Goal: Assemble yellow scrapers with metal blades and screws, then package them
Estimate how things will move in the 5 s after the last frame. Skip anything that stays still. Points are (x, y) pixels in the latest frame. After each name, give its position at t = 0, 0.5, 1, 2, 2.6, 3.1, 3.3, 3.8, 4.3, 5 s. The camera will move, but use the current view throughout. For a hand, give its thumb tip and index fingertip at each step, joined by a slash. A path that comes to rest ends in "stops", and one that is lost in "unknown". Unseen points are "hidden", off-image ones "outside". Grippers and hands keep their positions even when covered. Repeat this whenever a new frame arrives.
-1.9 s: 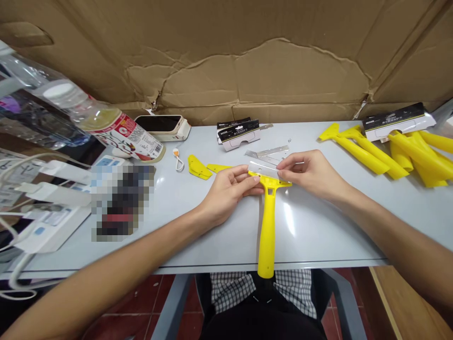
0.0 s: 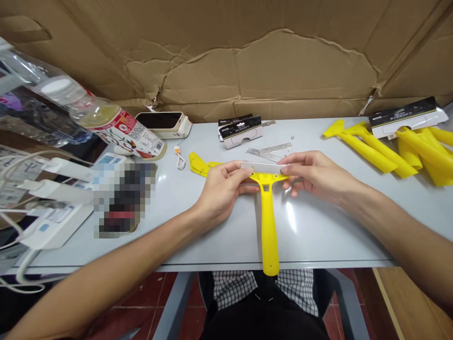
yellow scraper handle: (268, 218) (276, 215) (279, 209) (280, 210) (279, 212) (279, 214) (278, 215) (279, 215) (285, 218) (285, 213)
metal scraper blade: (264, 169) (268, 166) (271, 163) (273, 163) (272, 162) (270, 163) (269, 164) (268, 164) (269, 168) (268, 164)
yellow clamp plate: (215, 164) (222, 167) (227, 169) (229, 149) (269, 173) (268, 173) (267, 174) (267, 174) (270, 178) (271, 174)
left hand: (259, 169)/(261, 172) (253, 163)/(254, 160) (225, 166)/(228, 160) (232, 148)/(224, 141) (262, 165)/(264, 166) (261, 165)/(258, 168) (262, 167)/(258, 168) (261, 167)/(256, 168) (261, 175)/(251, 161) (263, 173)/(262, 176)
right hand: (278, 173)/(278, 167) (282, 170)/(282, 165) (286, 165)/(286, 161) (284, 167)/(286, 161) (282, 167)/(284, 163) (282, 170)/(282, 166) (282, 170)/(282, 166) (282, 164)/(287, 162) (279, 173)/(286, 164) (284, 169)/(289, 159)

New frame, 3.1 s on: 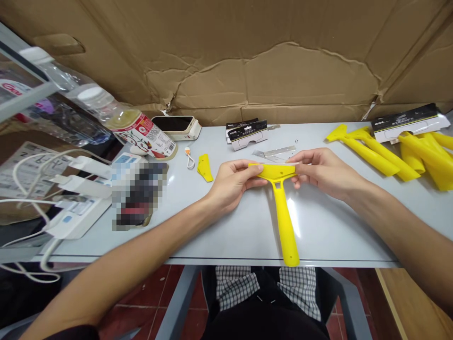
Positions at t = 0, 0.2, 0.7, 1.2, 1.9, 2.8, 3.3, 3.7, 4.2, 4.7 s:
clear and red screwdriver: hidden hidden hidden hidden hidden hidden (314, 169) (314, 169) (313, 162) (331, 173)
left hand: (266, 165)/(263, 168) (267, 167)/(263, 168) (266, 167)/(261, 168) (266, 176)/(257, 162) (268, 173)/(267, 176) (265, 172)/(263, 179) stops
right hand: (286, 171)/(286, 167) (286, 171)/(286, 167) (286, 165)/(291, 164) (284, 173)/(291, 165) (288, 170)/(293, 160) (286, 171)/(293, 160) (307, 152)/(307, 152) (319, 170)/(318, 168) (321, 164)/(319, 162) (308, 175)/(313, 178)

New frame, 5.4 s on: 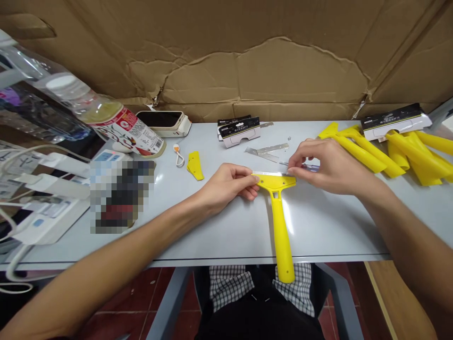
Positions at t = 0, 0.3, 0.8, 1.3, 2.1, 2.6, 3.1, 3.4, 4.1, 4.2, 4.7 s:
yellow scraper handle: (280, 224) (281, 227) (282, 227) (282, 228) (269, 221) (269, 221) (267, 222) (268, 220) (264, 220) stops
metal scraper blade: (274, 174) (265, 175) (263, 175) (262, 176) (269, 169) stops
small metal screw: (288, 170) (268, 180) (265, 183) (265, 183) (259, 176) hidden hidden hidden hidden hidden hidden
right hand: (292, 170)/(291, 173) (272, 180)/(270, 183) (277, 178)/(266, 181) (281, 182)/(268, 187) (271, 179)/(271, 169) (271, 179)/(269, 171) stops

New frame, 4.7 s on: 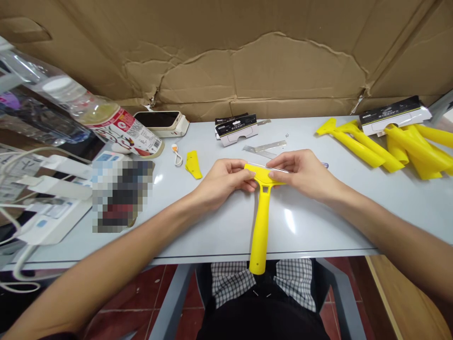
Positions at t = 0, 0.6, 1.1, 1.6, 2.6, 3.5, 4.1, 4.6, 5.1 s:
yellow scraper handle: (262, 218) (253, 205) (249, 202) (248, 192) (236, 195) (238, 195) (238, 197) stops
metal scraper blade: (265, 167) (267, 156) (268, 159) (271, 154) (264, 147) (265, 150) (264, 151) stops
yellow clamp plate: (265, 176) (266, 165) (267, 168) (267, 163) (262, 157) (262, 159) (262, 160) (263, 164) (262, 165)
small metal screw: hidden hidden hidden hidden hidden hidden hidden (290, 172) (276, 175)
left hand: (258, 175)/(258, 176) (270, 190)/(263, 161) (267, 195)/(270, 172) (262, 184)/(268, 159) (262, 180)/(253, 183) (256, 179)/(251, 187) (254, 181)/(249, 191) (257, 185)/(251, 196) (259, 187)/(254, 197)
right hand: (269, 177)/(267, 170) (269, 164)/(271, 159) (268, 166)/(268, 160) (267, 162)/(271, 155) (291, 130)/(293, 145) unknown

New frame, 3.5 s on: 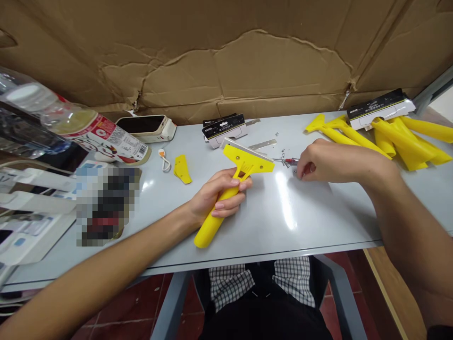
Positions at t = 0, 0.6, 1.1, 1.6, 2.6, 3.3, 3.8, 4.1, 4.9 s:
metal scraper blade: (250, 150) (250, 152) (251, 155) (249, 155) (249, 155) (250, 154) (245, 148) (243, 147) (241, 147)
small metal screw: hidden hidden (277, 171) (263, 175) hidden hidden (256, 161) stops
left hand: (243, 181)/(239, 189) (241, 183)/(236, 193) (244, 187)/(239, 198) (246, 188)/(242, 199) (246, 188)/(242, 199) (246, 185)/(241, 196) (244, 176)/(237, 184) (242, 175)/(235, 180) (242, 174)/(234, 177)

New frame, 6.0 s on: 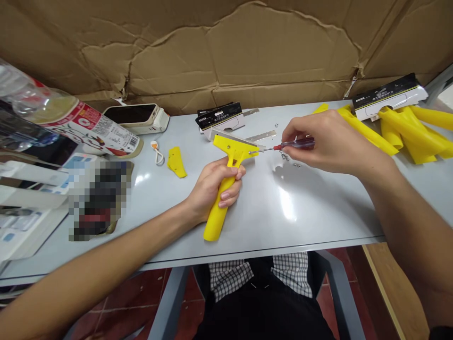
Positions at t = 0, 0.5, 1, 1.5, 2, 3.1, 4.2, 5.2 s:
left hand: (243, 171)/(236, 175) (241, 168)/(233, 171) (241, 168)/(234, 172) (241, 169)/(235, 172) (240, 170)/(235, 171) (238, 166)/(230, 168) (240, 168)/(232, 170) (241, 170)/(235, 174)
right hand: (286, 149)/(281, 151) (281, 156)/(268, 154) (281, 151)/(273, 149) (289, 147)/(286, 143) (288, 146)/(283, 141) (285, 149)/(284, 143) stops

